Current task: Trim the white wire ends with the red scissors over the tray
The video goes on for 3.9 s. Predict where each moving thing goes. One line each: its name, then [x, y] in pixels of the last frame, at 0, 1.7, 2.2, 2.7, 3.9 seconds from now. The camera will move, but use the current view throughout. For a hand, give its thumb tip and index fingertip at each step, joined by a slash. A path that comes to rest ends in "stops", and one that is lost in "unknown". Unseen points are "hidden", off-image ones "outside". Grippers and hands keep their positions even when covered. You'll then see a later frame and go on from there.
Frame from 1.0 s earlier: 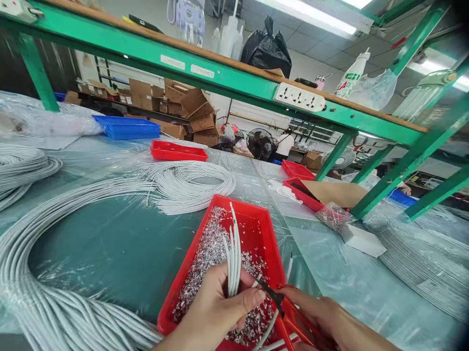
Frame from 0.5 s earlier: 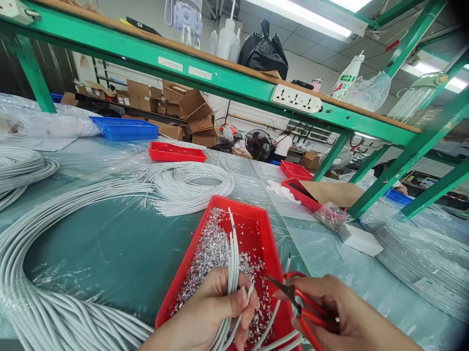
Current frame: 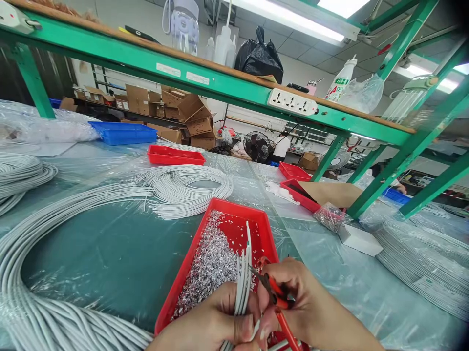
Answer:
red-handled scissors: [277, 298] [303, 270] [309, 281] [314, 293] [301, 250]
bunch of white wires: [243, 291] [229, 271] [235, 278] [241, 283] [237, 275]
left hand: [255, 326]/[258, 327] [257, 262]/[254, 264] [270, 286]/[253, 287] [254, 295]/[257, 308] [264, 278]/[250, 281]
right hand: [257, 345]/[271, 318] [290, 316]/[282, 245] unknown

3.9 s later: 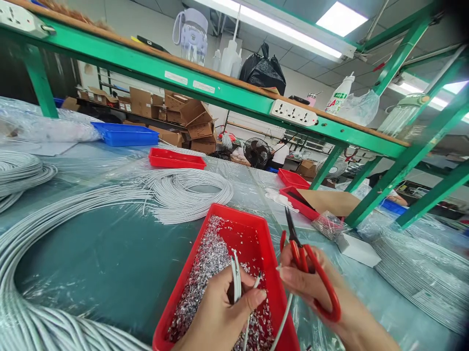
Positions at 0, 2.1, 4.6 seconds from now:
red-handled scissors: [302, 259] [285, 290] [302, 308]
bunch of white wires: [237, 283] [242, 294] [239, 294]
left hand: [265, 287]/[250, 289] [255, 302]/[251, 320] [255, 305]/[245, 317]
right hand: [275, 279]/[284, 278] [256, 319]/[268, 300] [299, 326]/[303, 336]

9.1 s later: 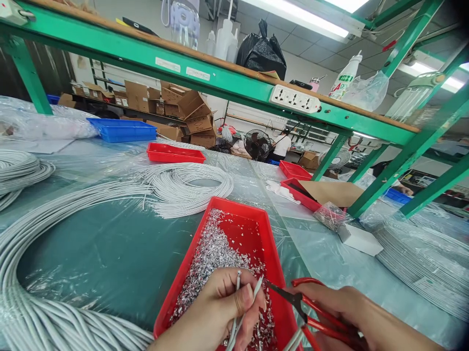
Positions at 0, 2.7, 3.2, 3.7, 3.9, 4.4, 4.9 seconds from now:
red-handled scissors: [308, 310] hidden hidden [307, 301] [291, 292] [289, 280] [287, 277]
bunch of white wires: [243, 297] [245, 285] [253, 285] [251, 301] [262, 309] [259, 300] [258, 298]
left hand: [254, 288]/[259, 306] [258, 280]/[249, 280] [264, 287]/[254, 289] [249, 297]/[251, 312] [262, 303]/[260, 325] [256, 290]/[261, 309] [258, 289]/[258, 308]

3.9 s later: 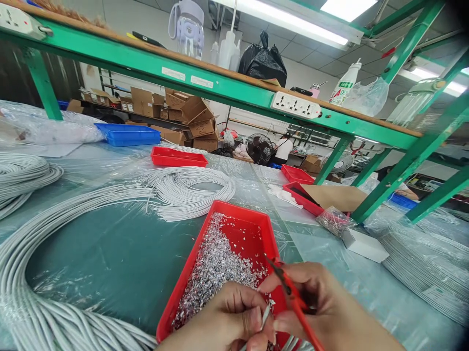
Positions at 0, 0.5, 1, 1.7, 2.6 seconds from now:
red-handled scissors: [293, 297] [291, 286] [288, 282] [287, 286] [288, 292]
bunch of white wires: [264, 315] [260, 305] [259, 303] [257, 300] [258, 287]
left hand: [263, 308]/[262, 331] [258, 295]/[262, 315] [259, 294]/[260, 314] [257, 291]/[259, 312] [260, 280]/[257, 298]
right hand: [274, 331]/[272, 312] [259, 312]/[273, 300] [257, 315]/[269, 297] [256, 317]/[262, 293] [255, 304]/[268, 295]

